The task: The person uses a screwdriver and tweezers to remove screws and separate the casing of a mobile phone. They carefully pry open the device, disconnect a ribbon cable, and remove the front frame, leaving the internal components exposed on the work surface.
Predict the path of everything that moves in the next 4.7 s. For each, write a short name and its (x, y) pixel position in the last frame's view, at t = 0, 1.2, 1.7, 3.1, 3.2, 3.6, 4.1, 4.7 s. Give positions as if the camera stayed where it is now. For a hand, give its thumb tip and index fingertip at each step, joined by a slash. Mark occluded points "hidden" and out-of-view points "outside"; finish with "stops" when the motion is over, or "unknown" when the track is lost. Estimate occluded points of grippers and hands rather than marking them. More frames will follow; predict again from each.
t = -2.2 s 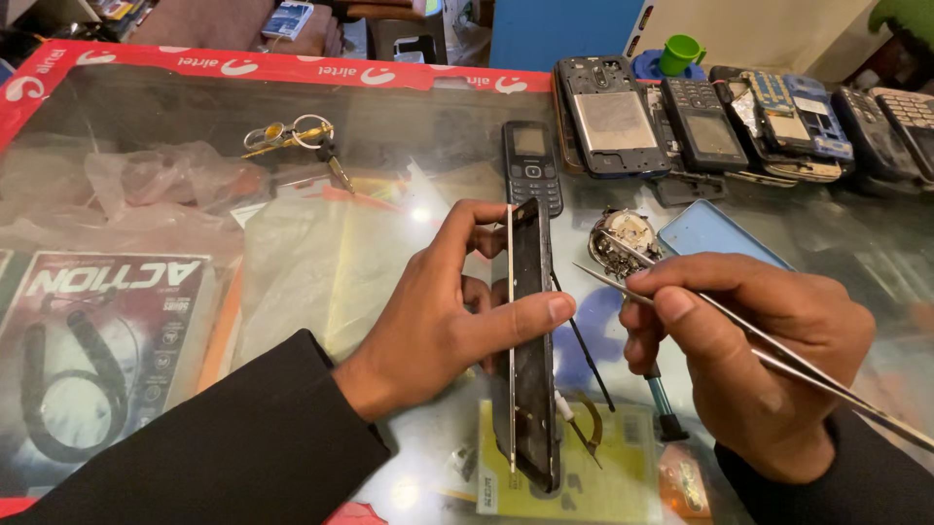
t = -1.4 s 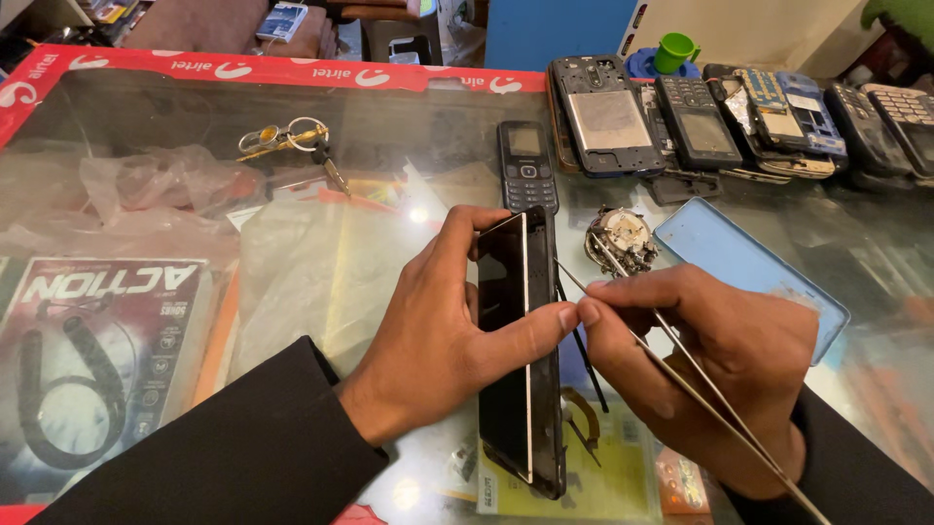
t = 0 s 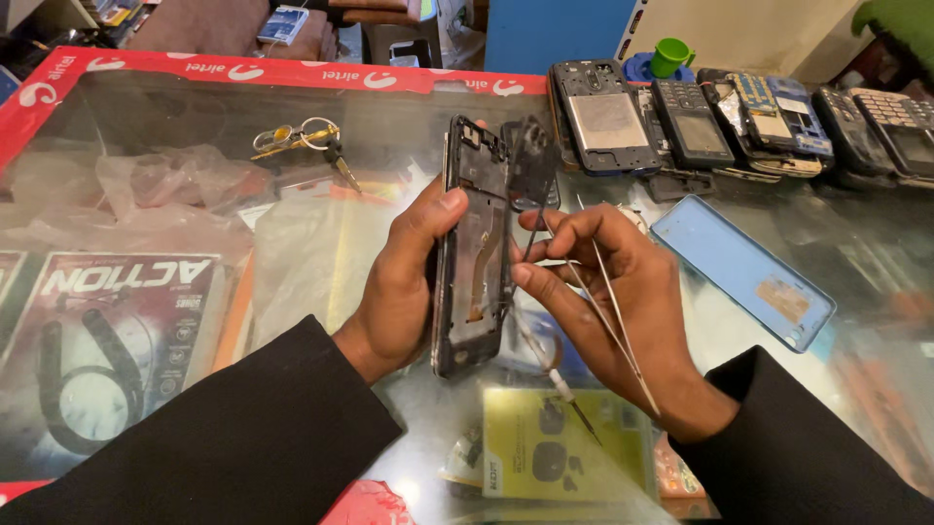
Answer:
opened black smartphone: (474, 248) (430, 202) (459, 213) (568, 329) (571, 329) (571, 315) (576, 302) (613, 359)
metal tweezers: (610, 309) (783, 280) (756, 420) outside (931, 389) (922, 369) (931, 337) outside
left hand: (450, 188)/(507, 186) (386, 129)/(461, 155) (423, 138)/(481, 136) (512, 175)/(593, 173) (507, 166)/(591, 169) (497, 153)/(578, 159) (494, 143)/(586, 133) (550, 167)/(590, 206)
right hand: (528, 276)/(556, 256) (656, 170)/(612, 145) (565, 375)/(573, 345) (771, 337)/(762, 288) (763, 343)/(757, 277) (762, 330)/(752, 265) (762, 297)/(758, 235) (782, 352)/(781, 279)

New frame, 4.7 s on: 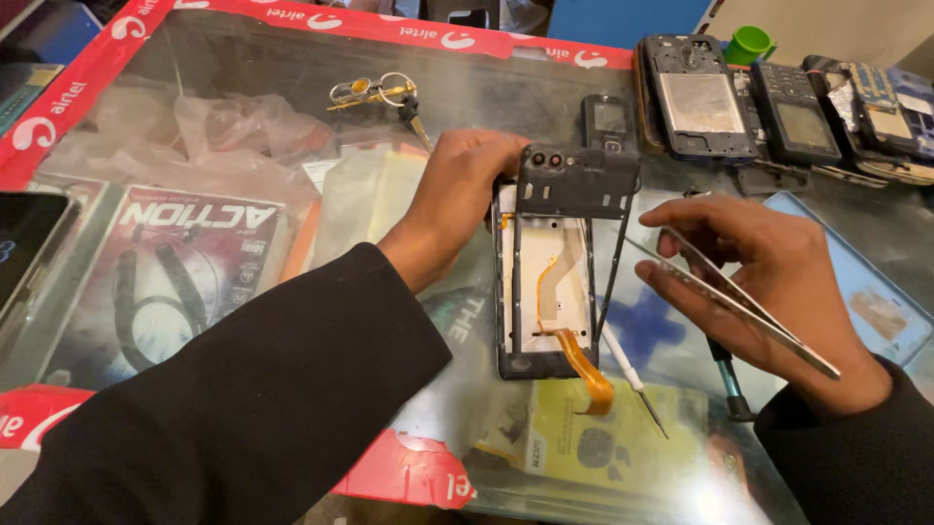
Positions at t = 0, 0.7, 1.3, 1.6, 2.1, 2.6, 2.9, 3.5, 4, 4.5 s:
opened black smartphone: (549, 270) (517, 294) (493, 362) (470, 339) (420, 384) (452, 452) (464, 441) (426, 415) (416, 408) (407, 409)
metal tweezers: (737, 303) (605, 338) stops
white screwdriver: (626, 367) (626, 367) (622, 490) (694, 454) (754, 271) (775, 405) (706, 436) (651, 457) (608, 478) (604, 483)
left hand: (518, 143)/(545, 171) (464, 142)/(486, 164) (495, 266)/(487, 233) (465, 247)/(459, 209) (460, 442)/(489, 398) (460, 423)/(524, 451) (431, 505)/(511, 431) (385, 472)/(476, 400) (372, 478)/(470, 405) (366, 480)/(467, 405)
right hand: (649, 270)/(653, 224) (666, 288)/(636, 249) outside/(632, 478) outside/(720, 470) (645, 332)/(734, 160) unknown

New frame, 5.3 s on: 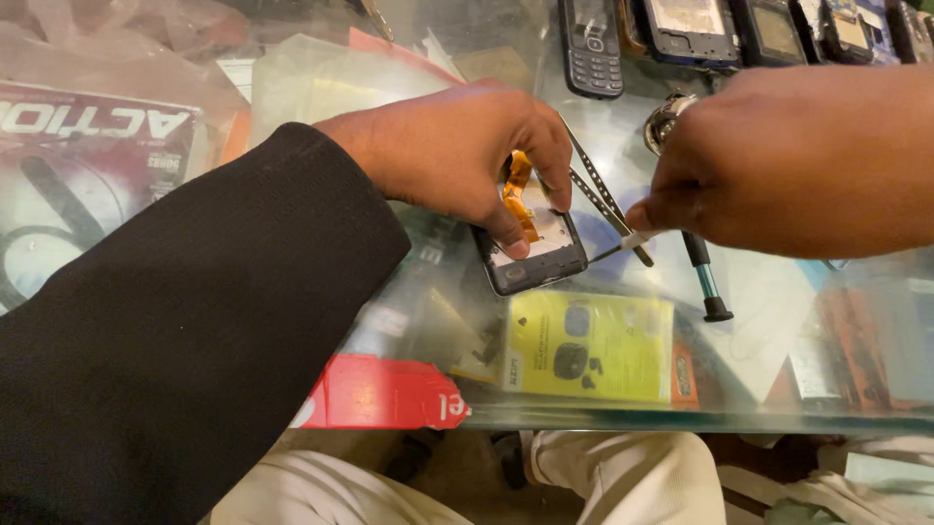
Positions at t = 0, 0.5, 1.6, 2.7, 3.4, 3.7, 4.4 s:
opened black smartphone: (528, 222) (531, 215) (556, 252) (565, 272) stops
white screwdriver: (636, 239) (629, 236) hidden (658, 309) (655, 322) (668, 321) (702, 318)
left hand: (514, 256)/(555, 206) (517, 245)/(557, 193) (539, 284)/(580, 234) (550, 309)/(592, 257) (550, 318)/(596, 268) stops
right hand: (635, 227)/(692, 232) (655, 231)/(705, 239) (674, 312)/(759, 283) (704, 319)/(761, 306) (693, 333)/(814, 327) (722, 334)/(767, 311) (727, 334)/(681, 281)

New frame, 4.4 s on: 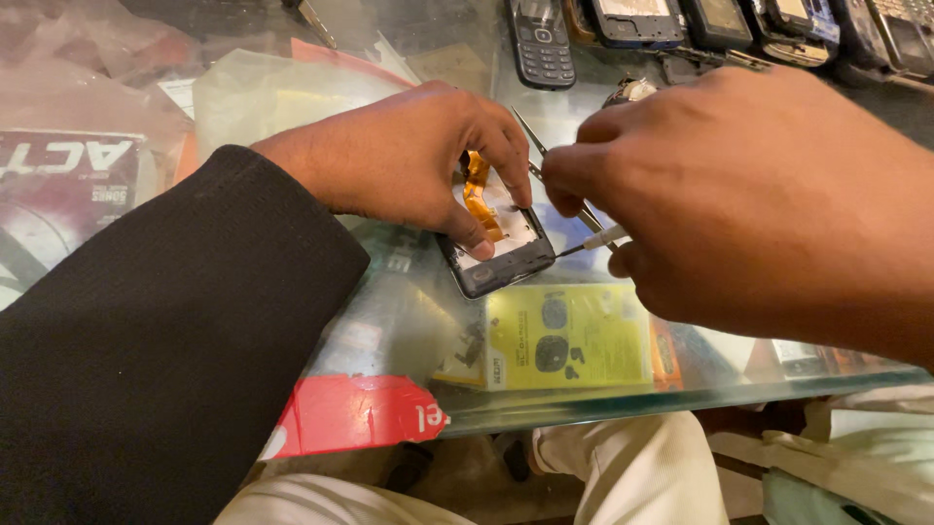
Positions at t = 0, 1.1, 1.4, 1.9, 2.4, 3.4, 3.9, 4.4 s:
opened black smartphone: (493, 219) (490, 203) (486, 200) (480, 193) (478, 198) stops
white screwdriver: (610, 236) (642, 158) (621, 147) (608, 133) (629, 139) (621, 146) (750, 302) (678, 335)
left hand: (480, 258)/(518, 207) (474, 242)/(510, 193) (468, 237)/(508, 187) (462, 232)/(504, 180) (460, 236)/(501, 184) (461, 236)/(504, 185) stops
right hand: (629, 246)/(591, 208) (581, 188)/(717, 41) (574, 200)/(703, 39) (545, 199)/(690, 9) (575, 189)/(730, 22) (578, 208)/(714, 64) (653, 255)/(678, 244) (633, 302)/(646, 295)

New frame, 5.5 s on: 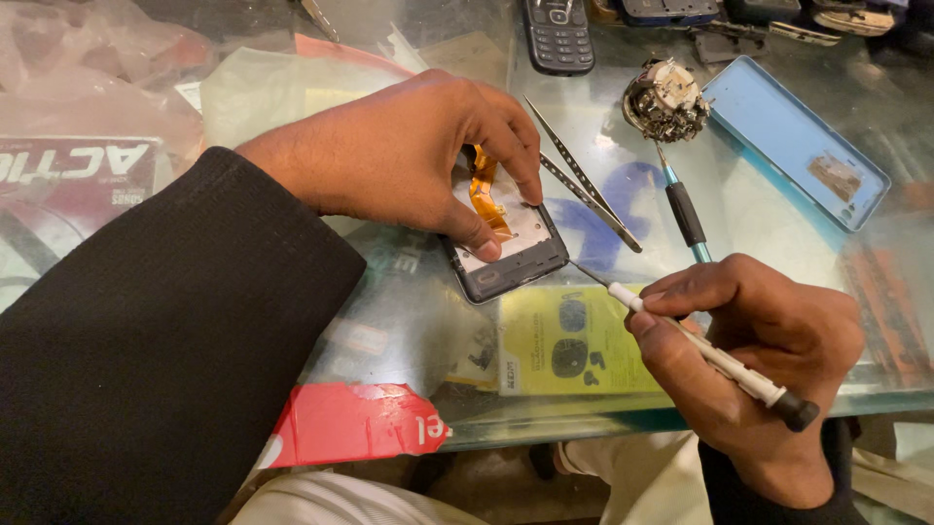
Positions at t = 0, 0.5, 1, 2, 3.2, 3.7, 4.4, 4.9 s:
white screwdriver: (698, 346) (701, 347) (741, 274) (765, 379) stops
teal and black screwdriver: (683, 213) (683, 213) (684, 216) (664, 314) stops
right hand: (652, 304)/(663, 301) (662, 308)/(670, 302) (684, 265)/(729, 254) (693, 334)/(725, 345) stops

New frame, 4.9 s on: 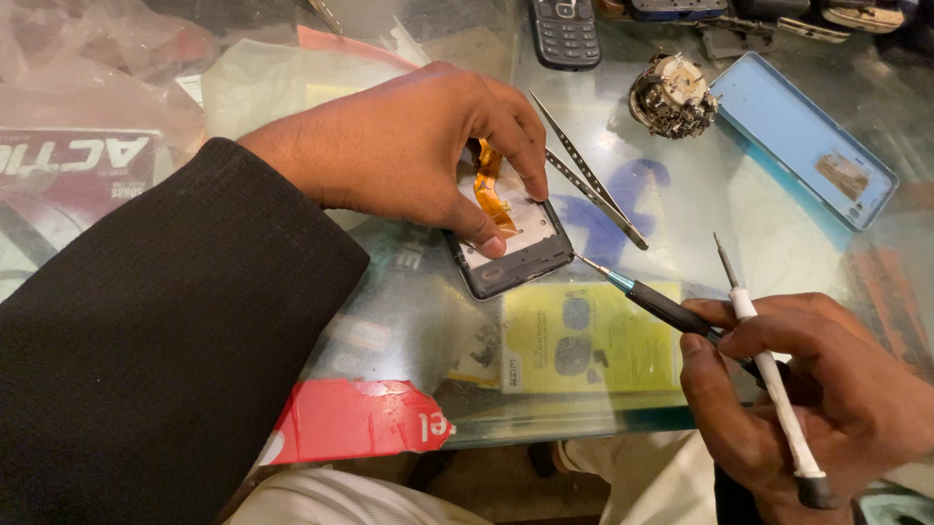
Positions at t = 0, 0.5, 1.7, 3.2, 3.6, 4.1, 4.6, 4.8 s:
opened black smartphone: (506, 219) (507, 219) (505, 210) (502, 205) (502, 202) stops
white screwdriver: (769, 375) (784, 373) (741, 306) (631, 265) (615, 275) (863, 29) (734, 342) (679, 338)
teal and black screwdriver: (670, 311) (680, 305) (696, 207) (752, 159) stops
right hand: (699, 327)/(731, 335) (709, 321)/(741, 337) (692, 271)/(710, 256) (585, 255)/(613, 244) (601, 256)/(595, 242) (812, 20)/(836, 22) (719, 326)/(683, 269) (624, 308)/(628, 274)

